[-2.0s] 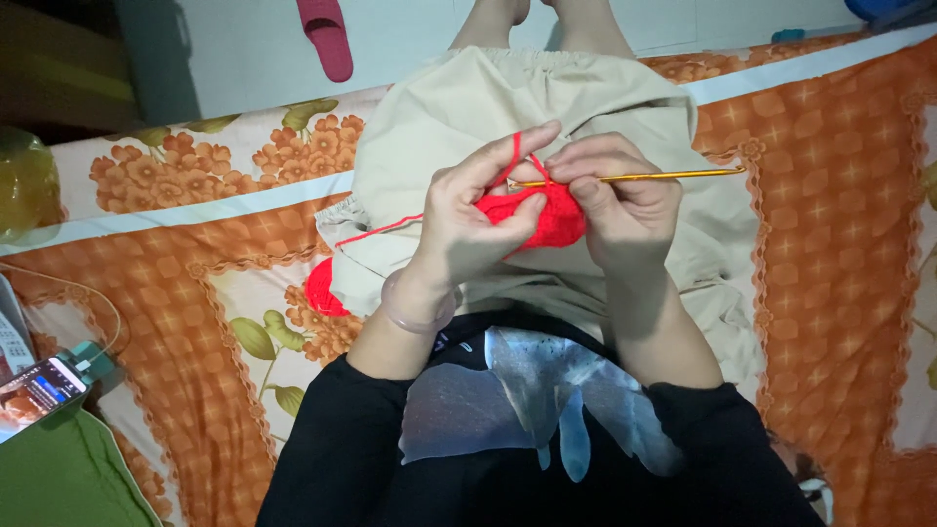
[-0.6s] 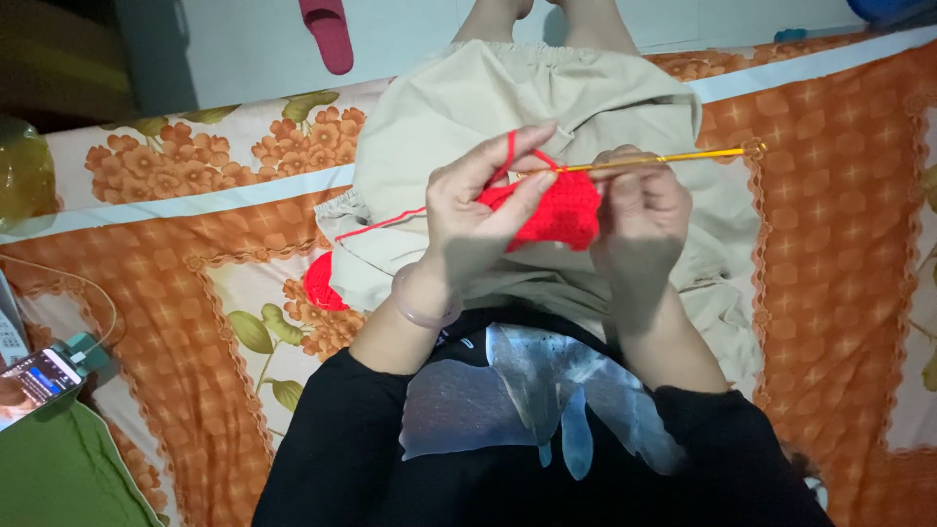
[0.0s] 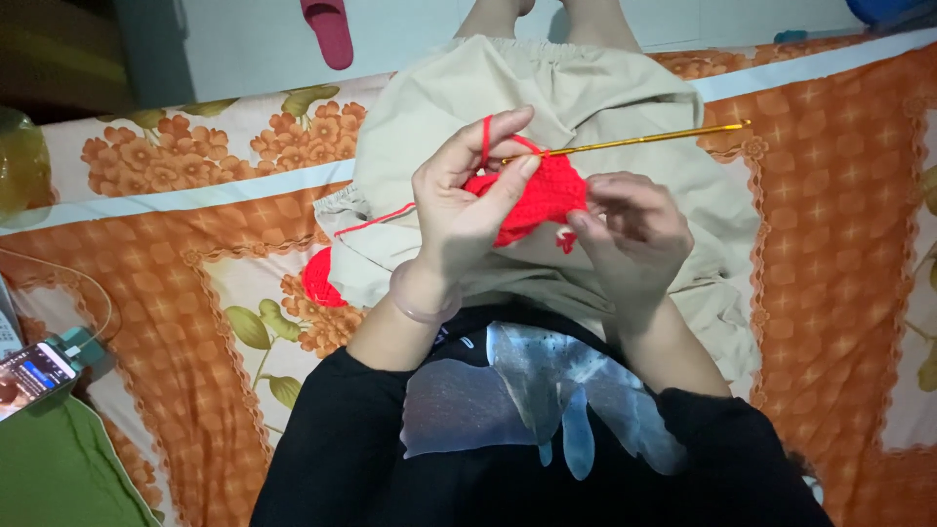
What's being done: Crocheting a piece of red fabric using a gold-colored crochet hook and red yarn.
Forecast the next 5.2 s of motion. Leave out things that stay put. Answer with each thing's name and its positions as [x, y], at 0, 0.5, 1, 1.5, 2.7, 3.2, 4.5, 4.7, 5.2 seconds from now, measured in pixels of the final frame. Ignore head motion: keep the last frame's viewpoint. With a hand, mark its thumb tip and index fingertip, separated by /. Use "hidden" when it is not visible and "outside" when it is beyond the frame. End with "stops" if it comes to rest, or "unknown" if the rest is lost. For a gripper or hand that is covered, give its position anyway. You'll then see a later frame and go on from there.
gold crochet hook: [627, 142] [637, 169] [632, 149] [651, 157] [628, 169] [644, 161] [680, 209] [664, 180] [641, 196]
red crocheted fabric: [536, 199] [548, 209] [547, 201] [559, 204] [566, 207] [561, 194] [606, 205] [607, 198] [561, 213]
left hand: [537, 157]/[524, 109] [556, 172]/[549, 134] [549, 164]/[543, 130] [570, 166]/[569, 140] [574, 200]/[582, 106] [551, 206]/[603, 115] [591, 178]/[597, 143] [583, 181]/[584, 153] [574, 201]/[540, 119]
right hand: [574, 211]/[603, 188] [613, 175]/[608, 170] [638, 151]/[629, 150] [608, 160]/[608, 162] [602, 172]/[590, 158] [608, 159]/[602, 152] [637, 171]/[635, 157] [639, 163]/[637, 135] [609, 188]/[599, 172]

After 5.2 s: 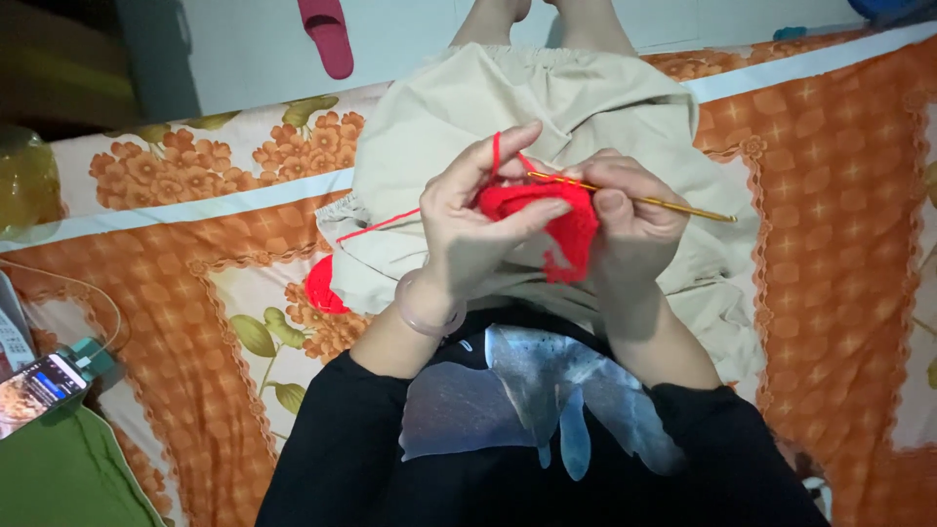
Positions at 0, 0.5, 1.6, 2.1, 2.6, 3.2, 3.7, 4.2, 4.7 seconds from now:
gold crochet hook: [632, 198] [641, 168] [762, 191] [692, 186] [688, 206] [689, 209] [711, 200] [704, 228] [719, 215]
red crocheted fabric: [553, 217] [593, 214] [731, 236] [644, 239] [596, 237] [571, 234] [555, 230] [560, 223] [552, 223]
left hand: [565, 204]/[529, 125] [560, 226]/[551, 142] [640, 298]/[616, 307] [545, 179]/[599, 132] [603, 212]/[573, 89] [581, 207]/[567, 106] [573, 213]/[587, 119] [572, 213]/[581, 125] [566, 222]/[585, 127]
right hand: [600, 191]/[591, 176] [641, 168]/[623, 163] [789, 233]/[786, 182] [703, 191]/[680, 189] [649, 197]/[635, 190] [647, 201]/[635, 193] [672, 196]/[643, 195] [662, 213]/[636, 214] [675, 213]/[644, 205]

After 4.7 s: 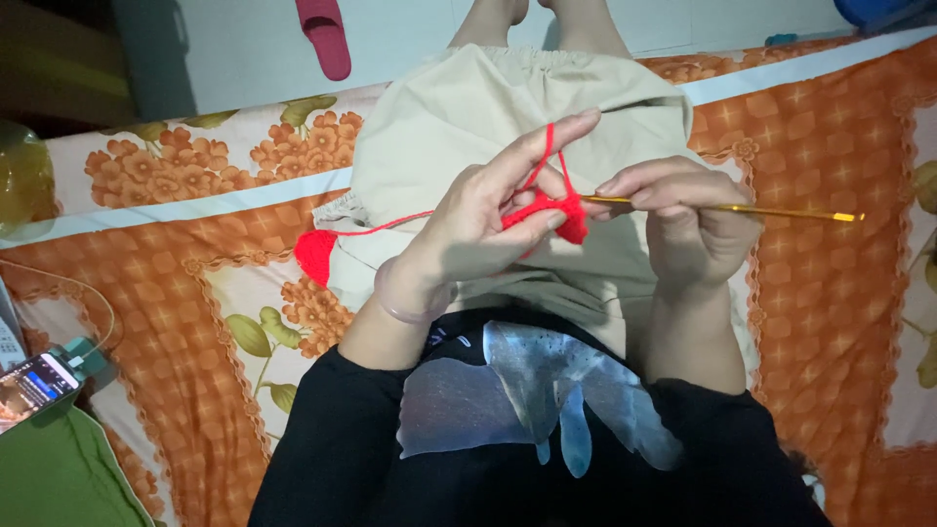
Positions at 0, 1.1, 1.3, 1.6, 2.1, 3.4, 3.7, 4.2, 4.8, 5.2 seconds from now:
gold crochet hook: [717, 208] [708, 183] [713, 200] [710, 198] [698, 202] [680, 203] [681, 203] [690, 178] [668, 122] [671, 90]
red crocheted fabric: [553, 217] [565, 214] [565, 213] [565, 213] [569, 220] [580, 214] [581, 216] [586, 209] [577, 170] [547, 165]
left hand: [567, 216]/[587, 120] [573, 207]/[583, 110] [574, 205]/[583, 110] [573, 207]/[584, 113] [578, 208]/[593, 125] [570, 200]/[552, 94] [576, 206]/[537, 89] [568, 202]/[527, 95] [555, 148]/[452, 9] [530, 127]/outside
right hand: [675, 206]/[644, 200] [686, 178]/[661, 175] [679, 196]/[652, 189] [669, 192]/[645, 185] [643, 195]/[622, 193] [666, 200]/[642, 189] [676, 203]/[649, 192] [683, 174]/[655, 170] [672, 119]/[639, 118] [673, 83]/[632, 98]

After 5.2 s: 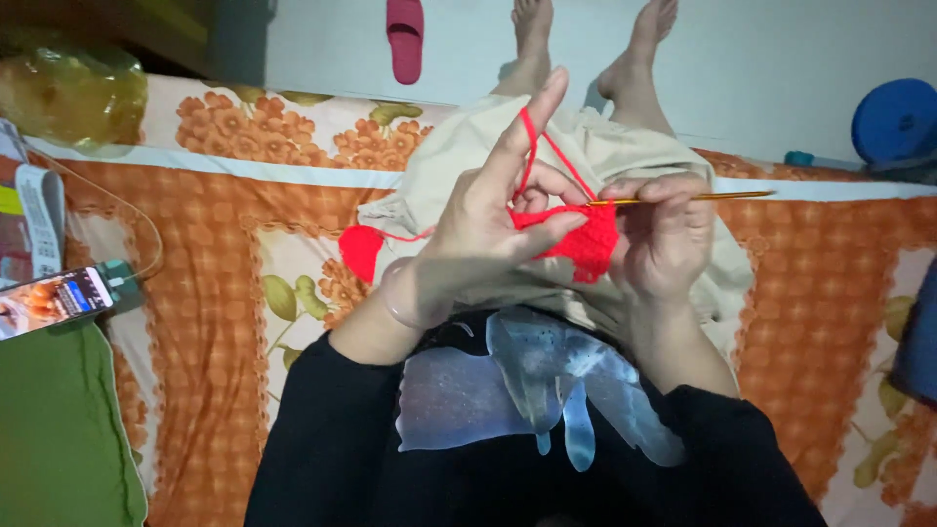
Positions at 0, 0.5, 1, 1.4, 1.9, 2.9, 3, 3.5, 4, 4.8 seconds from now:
gold crochet hook: [676, 199] [694, 183] [648, 224] [647, 221] [618, 216] [684, 202] [683, 192] [650, 184] [639, 192] [632, 177]
red crocheted fabric: [580, 239] [559, 229] [554, 201] [567, 198] [552, 196] [554, 195] [554, 195] [557, 201] [568, 200] [557, 201]
left hand: [576, 217]/[555, 82] [551, 215]/[551, 105] [551, 185]/[556, 95] [571, 175]/[490, 50] [567, 163]/[466, 57] [554, 178]/[524, 49] [555, 178]/[532, 51] [558, 173]/[534, 59] [570, 176]/[535, 68] [573, 164]/[526, 47]
right hand: [679, 196]/[648, 197] [659, 186]/[626, 193] [623, 205]/[592, 205] [613, 201]/[598, 188] [592, 188]/[590, 181] [649, 195]/[626, 189] [645, 189]/[632, 180] [613, 187]/[611, 174] [604, 174]/[599, 172] [601, 171]/[598, 158]

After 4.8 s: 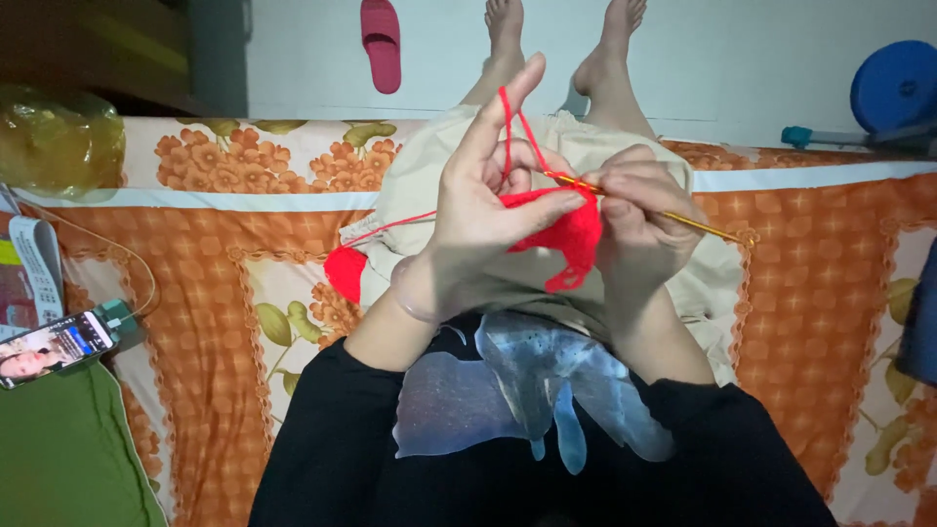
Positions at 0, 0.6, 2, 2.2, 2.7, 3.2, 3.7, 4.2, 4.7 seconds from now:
gold crochet hook: [644, 206] [717, 209] [668, 184] [673, 186] [683, 187] [649, 163] [642, 173] [637, 169] [643, 158]
red crocheted fabric: [564, 228] [568, 220] [588, 209] [591, 212] [582, 221] [570, 201] stops
left hand: [582, 191]/[534, 66] [581, 208]/[577, 83] [601, 200]/[599, 100] [600, 206]/[607, 104] [589, 192]/[591, 115] [576, 171]/[557, 103] [575, 172]/[567, 117] [579, 179]/[571, 130] [573, 168]/[568, 133]
right hand: [611, 199]/[608, 184] [671, 201]/[649, 197] [634, 179]/[615, 173] [655, 182]/[631, 177] [638, 183]/[621, 180] [585, 207]/[590, 184] [609, 209]/[624, 200] [603, 204]/[598, 186] [597, 208]/[604, 178]

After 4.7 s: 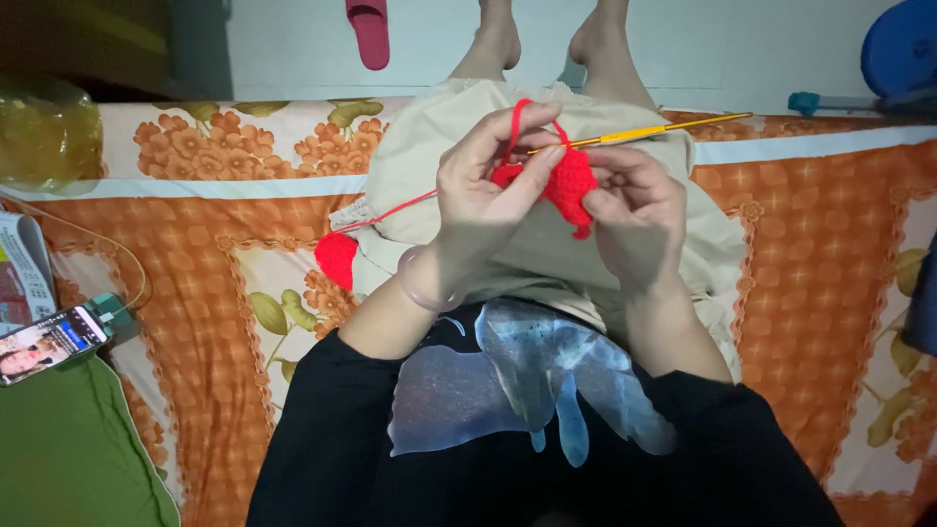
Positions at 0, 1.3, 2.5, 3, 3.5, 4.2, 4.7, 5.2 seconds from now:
gold crochet hook: [635, 133] [629, 161] [549, 91] [560, 102] [540, 98] [550, 121] [567, 126] [558, 112]
red crocheted fabric: [562, 181] [572, 203] [558, 180] [559, 184] [559, 181] [556, 192] stops
left hand: [560, 147]/[553, 109] [597, 191]/[594, 170] [539, 136]/[539, 134] [555, 141]/[552, 136] [554, 140]/[555, 142] [553, 150]/[552, 138] [559, 160]/[559, 152] [558, 160]/[557, 154]
right hand: [588, 188]/[596, 155] [603, 159]/[597, 158] [610, 157]/[613, 149] [575, 166]/[591, 131] [579, 167]/[596, 119] [580, 162]/[585, 153] [575, 167]/[602, 148] [583, 147]/[594, 139]

